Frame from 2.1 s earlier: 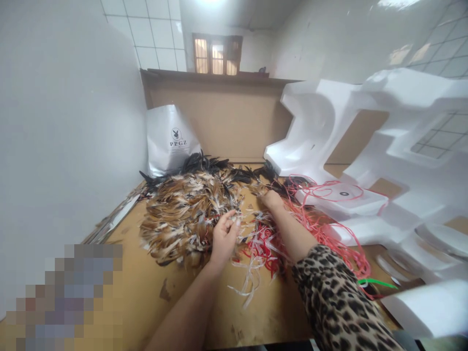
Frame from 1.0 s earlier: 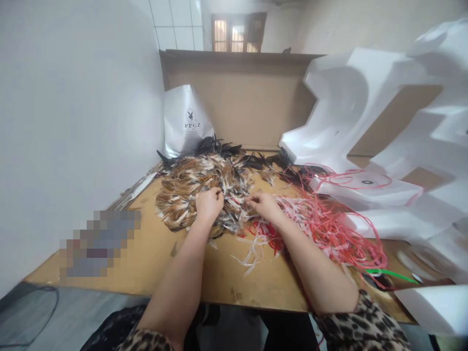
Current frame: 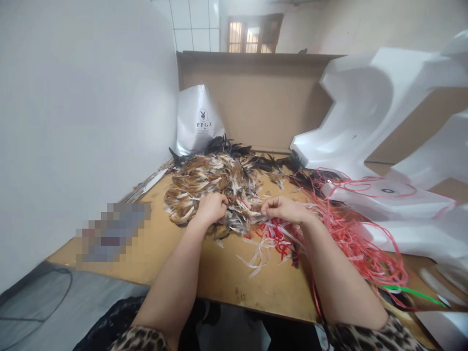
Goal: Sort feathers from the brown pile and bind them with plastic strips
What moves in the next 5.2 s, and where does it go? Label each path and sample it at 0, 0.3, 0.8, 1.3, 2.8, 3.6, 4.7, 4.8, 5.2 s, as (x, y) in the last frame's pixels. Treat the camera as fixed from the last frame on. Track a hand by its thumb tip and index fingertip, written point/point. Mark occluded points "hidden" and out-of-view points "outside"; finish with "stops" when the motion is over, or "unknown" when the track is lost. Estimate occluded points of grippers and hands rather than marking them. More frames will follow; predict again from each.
small bunch of brown and white feathers: (228, 201) (242, 187) (241, 188) (244, 192) (243, 195) (248, 205) (245, 193) stops
left hand: (225, 204)/(230, 204) (237, 193)/(240, 189) (243, 196)/(244, 196) (248, 201)/(248, 201) (242, 200)/(241, 203) (247, 211)/(246, 213) (242, 201)/(241, 202) (243, 201)/(242, 203) (247, 206)/(246, 209)
right hand: (265, 213)/(264, 214) (261, 190)/(260, 193) (248, 198)/(247, 200) (248, 198)/(249, 199) (247, 209)/(249, 210) (260, 209)/(260, 209) (248, 200)/(247, 200) stops

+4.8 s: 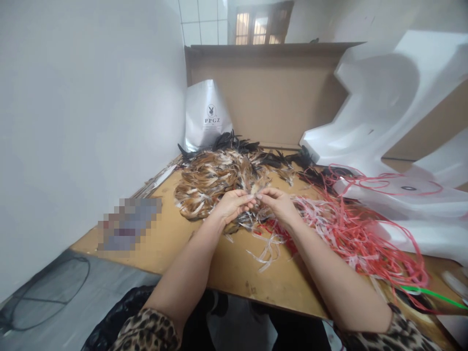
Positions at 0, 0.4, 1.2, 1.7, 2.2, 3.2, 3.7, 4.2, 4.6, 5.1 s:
small bunch of brown and white feathers: (256, 189) (256, 192) (244, 183) (252, 186) (255, 189) (251, 184) (252, 186) (249, 181) (239, 179) (240, 178)
left hand: (253, 197)/(252, 199) (258, 202)/(257, 205) (242, 186)/(242, 188) (250, 194)/(251, 196) (254, 200)/(254, 202) (253, 197)/(255, 198) (253, 199)/(255, 200) (249, 193)/(249, 195) (239, 185)/(240, 185) (239, 186)/(240, 186)
right hand: (259, 196)/(258, 196) (257, 197)/(258, 198) (247, 212)/(247, 213) (261, 193)/(263, 196) (257, 195)/(258, 197) (259, 192)/(258, 195) (260, 194)/(260, 197) (261, 194)/(259, 195) (257, 205)/(256, 205) (274, 192)/(274, 192)

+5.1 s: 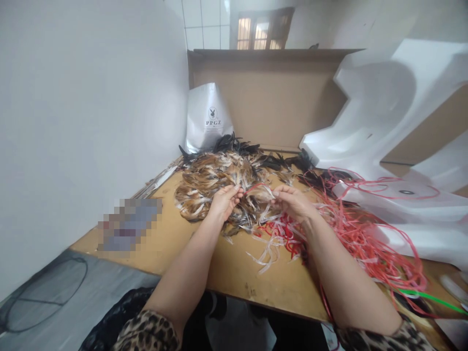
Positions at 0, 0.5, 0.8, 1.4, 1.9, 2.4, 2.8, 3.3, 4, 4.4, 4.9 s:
small bunch of brown and white feathers: (240, 180) (246, 182) (248, 185) (252, 189) (244, 184) (247, 187) (244, 185) (242, 182) (239, 182) (235, 181) (231, 178)
thin red and white plastic strip: (259, 189) (257, 198) (255, 201) (255, 203) (263, 202) (255, 199) (266, 192) (302, 192) (287, 197) (315, 199) (330, 208)
left hand: (240, 187)/(240, 188) (248, 195)/(249, 194) (250, 196)/(250, 197) (253, 201)/(252, 200) (246, 193)/(247, 195) (249, 195)/(251, 197) (246, 192)/(245, 195) (242, 190)/(241, 191) (241, 189)/(239, 191) (237, 188)/(236, 188) (233, 186)/(231, 185)
right hand: (274, 194)/(274, 194) (260, 199)/(260, 194) (257, 201)/(257, 197) (257, 201)/(257, 196) (271, 193)/(269, 190) (257, 201)/(256, 201) (273, 193)/(272, 197) (320, 188)/(319, 197) (284, 196)/(284, 200) (323, 193)/(324, 199) (329, 214)/(329, 206)

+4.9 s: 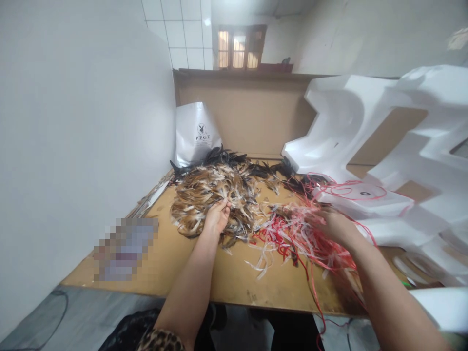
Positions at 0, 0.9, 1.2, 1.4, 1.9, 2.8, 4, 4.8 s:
small bunch of brown and white feathers: (226, 193) (227, 193) (225, 194) (228, 193) (236, 196) (236, 194) (242, 200) (244, 200)
thin red and white plastic strip: (311, 214) (303, 211) (349, 215) hidden hidden hidden hidden hidden
left hand: (228, 201)/(226, 200) (227, 200)/(226, 199) (226, 202)/(225, 201) (228, 202)/(227, 200) (237, 204)/(237, 206) (236, 202)/(236, 204) (244, 207)/(243, 210) (244, 207)/(242, 209)
right hand: (310, 219)/(309, 211) (309, 212)/(304, 215) (369, 209)/(360, 208) (344, 214)/(349, 202) (250, 204)/(248, 206) stops

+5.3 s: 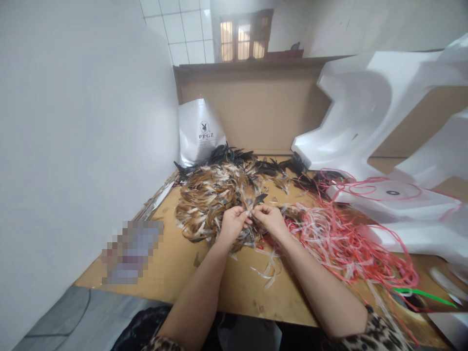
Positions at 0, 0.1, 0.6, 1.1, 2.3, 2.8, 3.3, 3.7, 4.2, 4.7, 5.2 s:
small bunch of brown and white feathers: (249, 204) (248, 204) (248, 203) (248, 204) (249, 206) (243, 203) (244, 201) (234, 195) (232, 194) (238, 196) (241, 200)
left hand: (250, 212)/(248, 214) (250, 212)/(248, 215) (249, 210)/(249, 214) (251, 213)/(250, 215) (253, 216)/(255, 218) (245, 210)/(247, 211) (246, 210)/(248, 211) (233, 203)/(233, 203) (232, 203)/(232, 202) (237, 206)/(236, 204) (240, 207)/(243, 206)
right hand: (252, 211)/(254, 215) (252, 212)/(254, 215) (252, 211)/(252, 213) (253, 212)/(255, 215) (252, 211)/(254, 215) (250, 214)/(249, 207) (251, 213)/(253, 208) (259, 210)/(257, 210) (245, 218)/(246, 207) (262, 203)/(261, 201) (252, 213)/(250, 210)

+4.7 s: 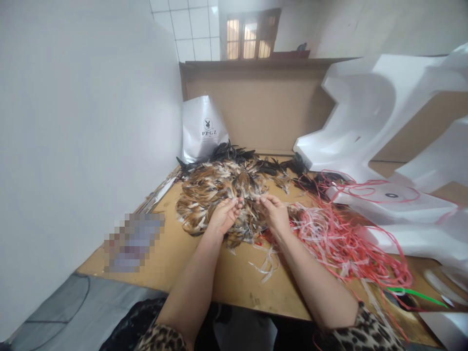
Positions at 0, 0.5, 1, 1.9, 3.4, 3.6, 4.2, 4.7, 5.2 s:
small bunch of brown and white feathers: (239, 192) (242, 196) (244, 199) (246, 195) (240, 195) (241, 193) (248, 196) (246, 195) (248, 199)
left hand: (238, 202)/(237, 200) (241, 203)/(243, 202) (246, 206)/(247, 210) (250, 209)/(250, 212) (239, 201)/(239, 204) (240, 201)/(240, 204) (248, 207)/(247, 210) (249, 206)/(248, 209) (251, 210)/(251, 214)
right hand: (262, 199)/(261, 198) (252, 209)/(251, 207) (250, 215)/(250, 217) (252, 207)/(253, 208) (252, 210)/(251, 210) (256, 209)/(255, 210) (259, 209)/(258, 209) (252, 208)/(252, 208) (252, 208)/(254, 209)

